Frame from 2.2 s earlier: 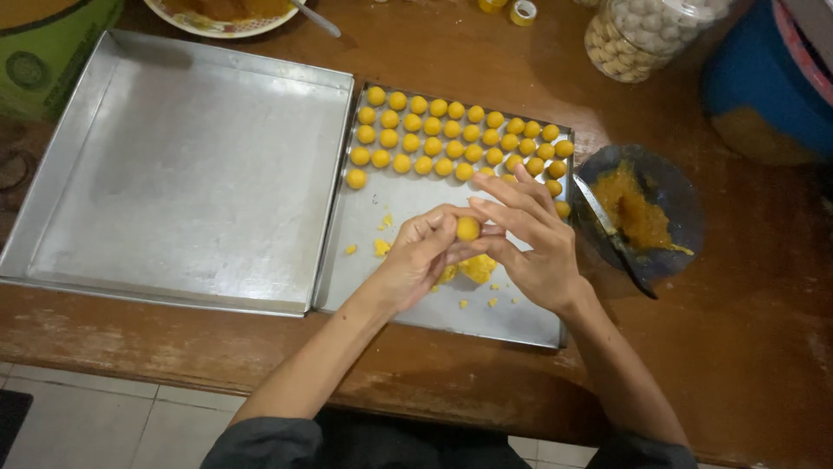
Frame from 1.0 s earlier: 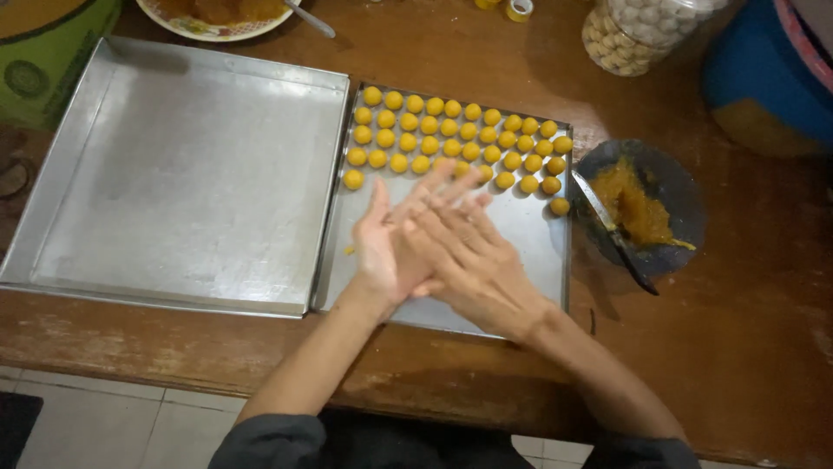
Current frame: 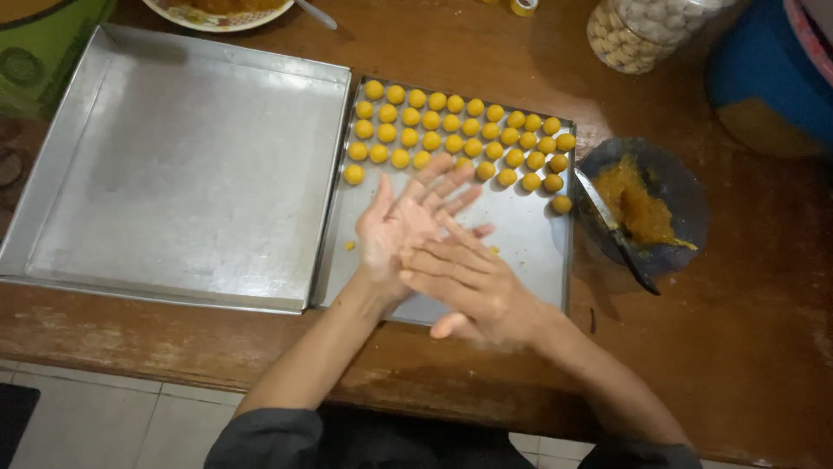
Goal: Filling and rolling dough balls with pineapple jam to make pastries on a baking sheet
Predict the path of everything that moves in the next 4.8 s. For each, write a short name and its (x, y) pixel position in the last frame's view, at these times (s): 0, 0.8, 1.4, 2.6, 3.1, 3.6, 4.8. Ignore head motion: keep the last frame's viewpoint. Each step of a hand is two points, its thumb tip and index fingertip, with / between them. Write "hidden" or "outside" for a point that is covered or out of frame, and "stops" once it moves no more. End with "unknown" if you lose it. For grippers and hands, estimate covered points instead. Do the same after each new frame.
yellow dough ball: hidden (462, 231) hidden (446, 235) (388, 170) (372, 177) (379, 177)
left hand: (379, 170)/(449, 156) (452, 209)/(480, 212) (381, 175)/(448, 161) (432, 205)/(478, 212) (445, 249)/(479, 238) (442, 250)/(479, 236) (477, 232)/(495, 217)
right hand: (426, 342)/(402, 274) (446, 250)/(458, 211) (420, 350)/(396, 286) (431, 254)/(441, 212) (392, 187)/(385, 159) (380, 189)/(364, 172) (470, 275)/(473, 249)

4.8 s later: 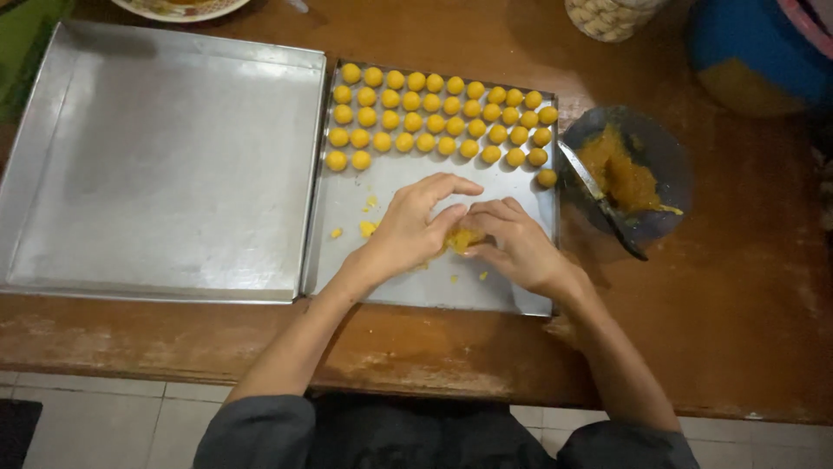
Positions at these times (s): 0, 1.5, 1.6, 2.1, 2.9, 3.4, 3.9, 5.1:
small piece of yellow dough: (461, 238) (463, 221) (465, 226) (456, 212) (465, 220) (458, 209) (479, 221) (481, 220)
left hand: (464, 208)/(481, 191) (476, 224)/(481, 191) (471, 222)/(479, 190) (465, 219)/(470, 186) (469, 220)/(487, 203) (454, 202)/(470, 185) (473, 222)/(491, 184) (477, 220)/(492, 185)
right hand: (461, 253)/(462, 227) (468, 228)/(469, 198) (461, 236)/(468, 210) (488, 225)/(482, 217) (472, 225)/(473, 213) (488, 218)/(488, 207) (482, 218)/(480, 205) (482, 212)/(481, 205)

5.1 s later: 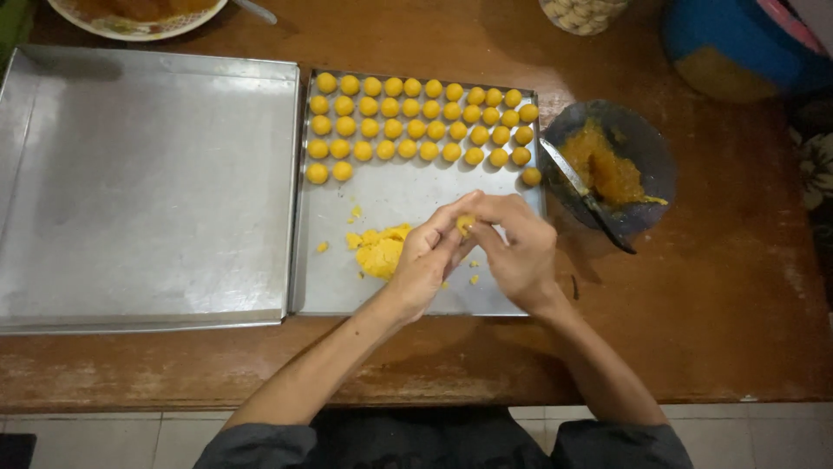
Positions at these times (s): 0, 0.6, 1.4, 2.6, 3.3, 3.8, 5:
small piece of yellow dough: (465, 225) (470, 226) (473, 224) (487, 223) stops
black-handled knife: (586, 194) (586, 194) (586, 194) (629, 184) (624, 202) (620, 196) (589, 220)
left hand: (461, 225)/(474, 188) (459, 226)/(471, 191) (468, 220)/(481, 190) (478, 224)/(493, 204) (478, 236)/(497, 206) (478, 236)/(498, 208) (480, 228)/(492, 203)
right hand: (465, 217)/(463, 210) (468, 223)/(465, 206) (476, 218)/(468, 212) (636, 202)/(633, 196) (643, 215)/(629, 206) (642, 204)/(621, 194) (609, 226)/(591, 216)

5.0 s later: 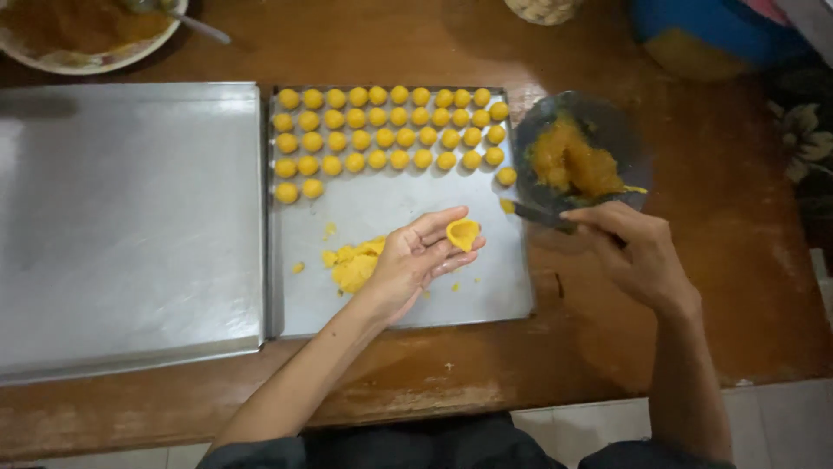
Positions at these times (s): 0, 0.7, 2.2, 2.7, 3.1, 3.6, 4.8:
small piece of yellow dough: (463, 233) (451, 224) (445, 241) (446, 250) (444, 251) (442, 252) (447, 256)
black-handled knife: (562, 224) (522, 227) (581, 198) stops
left hand: (452, 242)/(464, 213) (444, 235)/(453, 206) (442, 251)/(448, 218) (451, 255)/(451, 222) (452, 259)/(462, 232) (449, 257)/(464, 234) (452, 266)/(466, 241)
right hand: (586, 227)/(567, 218) (549, 237)/(533, 233) (448, 247)/(445, 232) (448, 259)/(446, 240) (450, 261)/(449, 247) (450, 262)/(448, 249) (448, 277)/(445, 260)

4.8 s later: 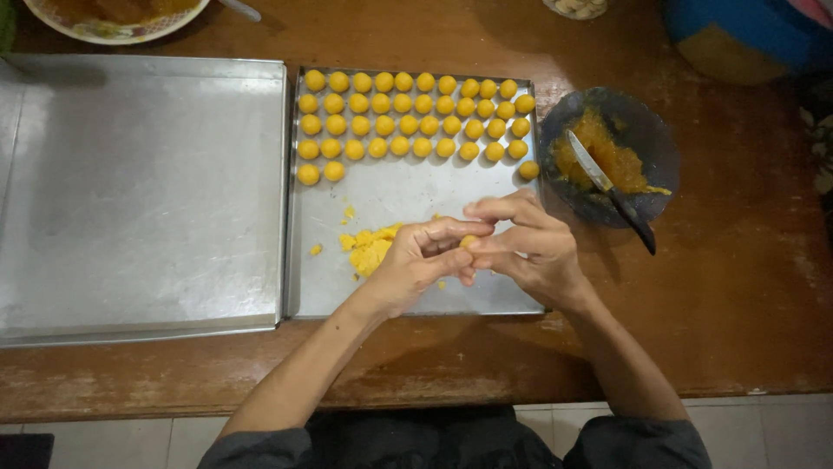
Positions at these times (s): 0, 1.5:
left hand: (473, 253)/(487, 229) (464, 244)/(476, 211)
right hand: (470, 263)/(467, 245) (462, 267)/(473, 205)

